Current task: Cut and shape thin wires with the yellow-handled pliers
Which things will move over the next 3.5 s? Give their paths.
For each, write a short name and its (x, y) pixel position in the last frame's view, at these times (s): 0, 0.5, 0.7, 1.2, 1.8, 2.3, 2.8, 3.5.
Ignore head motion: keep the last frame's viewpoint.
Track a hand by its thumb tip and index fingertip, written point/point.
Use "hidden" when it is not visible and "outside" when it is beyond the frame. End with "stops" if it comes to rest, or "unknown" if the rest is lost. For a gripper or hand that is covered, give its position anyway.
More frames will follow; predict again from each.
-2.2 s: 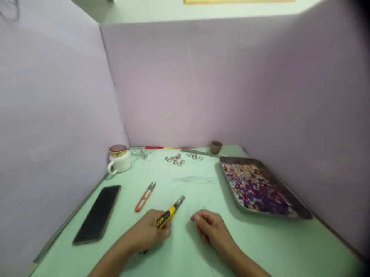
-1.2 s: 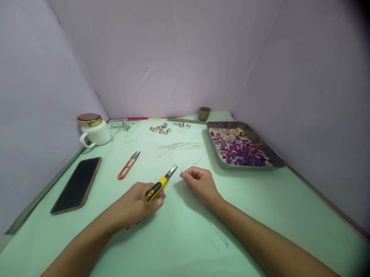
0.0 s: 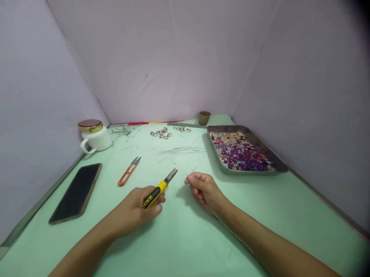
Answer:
yellow and black handled pliers: (158, 191) (160, 190) (159, 190) (149, 182) (149, 182) (162, 199) (163, 197) (162, 196)
left hand: (163, 206)/(164, 205) (164, 209)/(163, 207) (162, 207)/(161, 206) (155, 197)/(154, 197) (155, 198)/(155, 197) (164, 215)/(166, 212) (164, 210)/(163, 213) (167, 209)/(167, 210)
right hand: (187, 176)/(187, 183) (184, 179)/(185, 186) (184, 179)/(183, 187) (188, 173)/(180, 188) (183, 183)/(183, 191) (184, 182)/(181, 189) (185, 179)/(181, 187) (186, 179)/(184, 186)

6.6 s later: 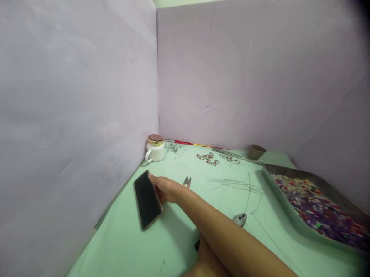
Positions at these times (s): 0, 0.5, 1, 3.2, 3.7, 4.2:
black smartphone: (147, 199) (149, 187) (180, 169) (157, 193) (153, 189) (153, 187)
orange thread snips: (186, 188) (186, 188) hidden (192, 182) (192, 186) (192, 186)
right hand: (148, 177)/(149, 188) (157, 177)/(150, 179) (189, 159)/(172, 159) (169, 212)/(168, 173) (163, 208)/(164, 170) (231, 170)/(232, 154)

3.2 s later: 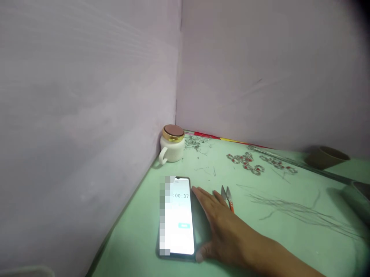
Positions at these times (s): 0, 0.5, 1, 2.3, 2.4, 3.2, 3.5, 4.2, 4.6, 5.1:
black smartphone: (176, 218) (170, 211) (170, 207) stops
right hand: (199, 262)/(193, 186) (190, 257)/(187, 183) outside outside outside outside outside outside outside outside

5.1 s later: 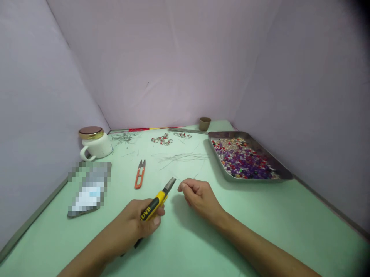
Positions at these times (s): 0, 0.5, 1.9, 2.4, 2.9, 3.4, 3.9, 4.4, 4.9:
thin bent wire strands: (190, 193) (190, 195) (190, 198) (190, 198) (190, 198) (190, 198) (189, 198) (191, 198) (193, 201)
left hand: (160, 218)/(162, 218) (164, 224)/(161, 222) (159, 223)/(160, 223) (159, 224)/(161, 221) (158, 222)/(158, 222) (154, 218)/(153, 219) (152, 216)/(151, 215) (157, 220)/(158, 219) (158, 224)/(159, 223)

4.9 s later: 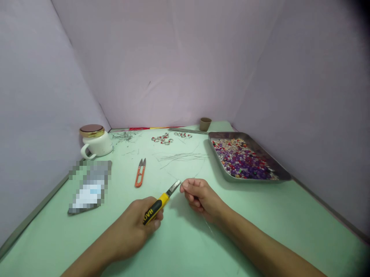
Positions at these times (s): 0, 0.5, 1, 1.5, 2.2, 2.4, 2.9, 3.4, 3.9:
yellow and black handled pliers: (159, 204) (151, 195) (155, 206) (155, 205) (159, 206) (160, 207) (157, 202) stops
thin bent wire strands: (194, 200) (190, 193) (190, 207) (189, 206) (189, 206) (189, 207) (201, 206) (199, 208) (192, 199)
left hand: (159, 221)/(160, 221) (152, 211)/(151, 212) (149, 223)/(151, 222) (153, 223)/(157, 218) (155, 221)/(156, 222) (158, 220)/(157, 222) (157, 221)/(161, 216) (157, 221)/(158, 219) (157, 220)/(157, 219)

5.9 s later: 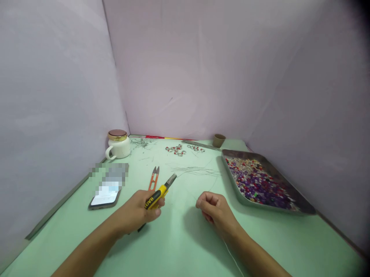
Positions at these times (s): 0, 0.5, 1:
yellow and black handled pliers: (158, 194) (164, 205) (168, 204)
thin bent wire strands: (214, 221) (206, 216) (207, 215)
left hand: (161, 212)/(163, 209) (162, 227)/(165, 224) (171, 224)/(172, 223)
right hand: (197, 203)/(200, 209) (198, 195)/(192, 210) (196, 199)/(197, 208)

